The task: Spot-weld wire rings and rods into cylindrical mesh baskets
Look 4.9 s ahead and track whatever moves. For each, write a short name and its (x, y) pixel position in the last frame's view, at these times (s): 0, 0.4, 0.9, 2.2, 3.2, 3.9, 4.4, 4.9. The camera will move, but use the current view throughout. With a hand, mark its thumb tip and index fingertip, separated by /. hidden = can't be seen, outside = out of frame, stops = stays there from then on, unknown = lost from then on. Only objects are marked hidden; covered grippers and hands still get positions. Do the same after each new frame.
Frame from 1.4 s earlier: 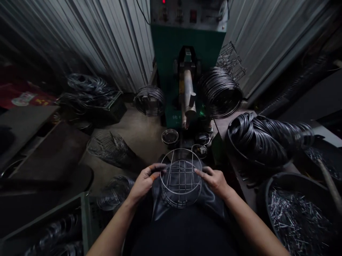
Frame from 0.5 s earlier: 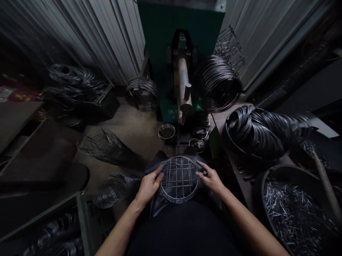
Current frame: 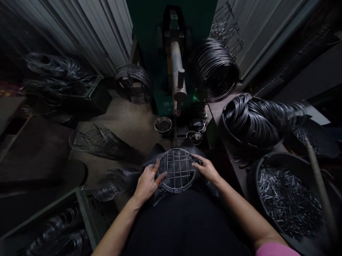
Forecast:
round wire mesh basket: (177, 170) (177, 171) (177, 169) (177, 170) (180, 145) (184, 138) (180, 133) (177, 126)
left hand: (165, 173)/(161, 160) (163, 175)/(161, 163) (161, 166)/(159, 171) (182, 153)/(179, 152) (174, 156)/(173, 138) (179, 146)/(178, 130) (175, 140)/(174, 125) (175, 130)/(173, 116)
right hand: (192, 163)/(190, 155) (192, 163)/(189, 155) (193, 159)/(193, 149) (208, 150)/(208, 149) (190, 158)/(191, 149) (185, 149)/(180, 143) (183, 141)/(178, 140) (180, 130)/(177, 130)

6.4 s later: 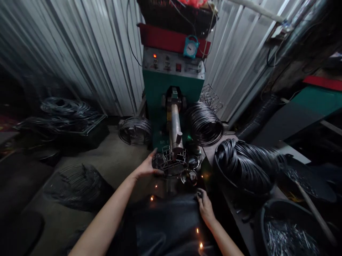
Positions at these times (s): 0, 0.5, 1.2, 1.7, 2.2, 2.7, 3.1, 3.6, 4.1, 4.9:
round wire mesh basket: (170, 161) (170, 169) (181, 183) (178, 185) (176, 183) (173, 175) (173, 173) (173, 171) (171, 163) hidden
handful of short metal rods: (199, 194) (209, 194) (196, 191) (184, 190) hidden hidden hidden hidden (198, 190) (204, 195)
left hand: (164, 170)/(160, 147) (162, 176)/(155, 159) (174, 194)/(168, 170) (172, 196)/(170, 171) (171, 194)/(168, 169) (168, 182)/(165, 159) (168, 177)/(170, 162) (168, 172)/(170, 158) (167, 165)/(167, 153) unknown
right hand: (199, 190)/(199, 185) (208, 188)/(209, 187) (194, 203)/(191, 191) (183, 192)/(178, 190) (178, 194)/(174, 192) (176, 182)/(173, 180) (176, 176)/(173, 174) (179, 170)/(173, 169) (197, 186)/(197, 187) (202, 190)/(202, 188)

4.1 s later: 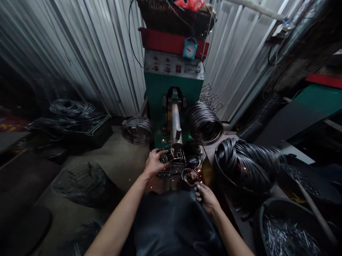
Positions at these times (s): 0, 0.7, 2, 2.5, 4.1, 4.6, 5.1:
round wire mesh basket: (171, 162) hidden (174, 180) (172, 174) (168, 161) (169, 173) (175, 182)
handful of short metal rods: (197, 188) (203, 193) hidden hidden (203, 189) (202, 198) (182, 182)
right hand: (196, 184)/(196, 185) (201, 188)/(201, 187) (177, 192)/(172, 183) (178, 181)/(172, 178) (202, 181)/(203, 180) (197, 197)/(195, 195) (181, 187)/(179, 184)

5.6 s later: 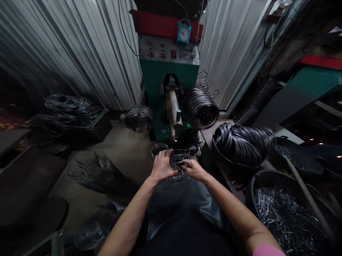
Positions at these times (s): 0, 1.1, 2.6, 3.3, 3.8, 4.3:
round wire mesh basket: (179, 162) (176, 151) (170, 146) (172, 158) (178, 160) (178, 161)
handful of short metal rods: hidden hidden (204, 170) (204, 177) hidden hidden
left hand: (175, 170)/(174, 150) (172, 154)/(170, 138) (166, 150)/(157, 137) (169, 167)/(160, 148) (175, 168)/(169, 149) (174, 167)/(171, 147)
right hand: (182, 166)/(176, 166) (179, 154)/(174, 152) (203, 164)/(204, 163) (200, 175)/(199, 174) (189, 169)/(186, 161) (180, 165)/(175, 163)

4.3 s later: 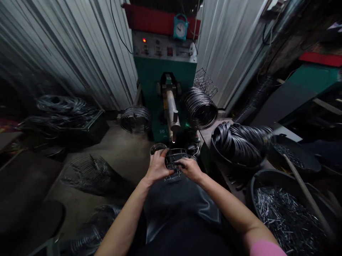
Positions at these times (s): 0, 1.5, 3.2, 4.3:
round wire mesh basket: (176, 163) (173, 153) (168, 146) (176, 162)
left hand: (172, 169)/(169, 149) (170, 157)/(167, 140) (166, 153)/(153, 136) (172, 171)/(168, 150)
right hand: (179, 167)/(174, 165) (175, 157)/(172, 155) (204, 163)/(204, 164) (179, 169)/(173, 168)

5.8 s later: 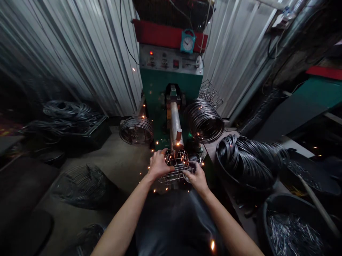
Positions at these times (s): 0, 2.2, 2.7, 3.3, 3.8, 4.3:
round wire mesh basket: (174, 167) (170, 163) (166, 160) (164, 163) (91, 232) outside
bunch of bent wire frames: hidden hidden hidden hidden (167, 172) (156, 188)
left hand: (173, 167)/(167, 149) (159, 153)/(153, 148) (166, 145)/(162, 150) (155, 162)/(157, 161) (73, 228)/(86, 223) outside
right hand: (184, 170)/(186, 162) (205, 207)/(201, 201) (180, 144)/(180, 145) (176, 142)/(177, 143) (177, 162)/(179, 163) (166, 183)/(168, 181)

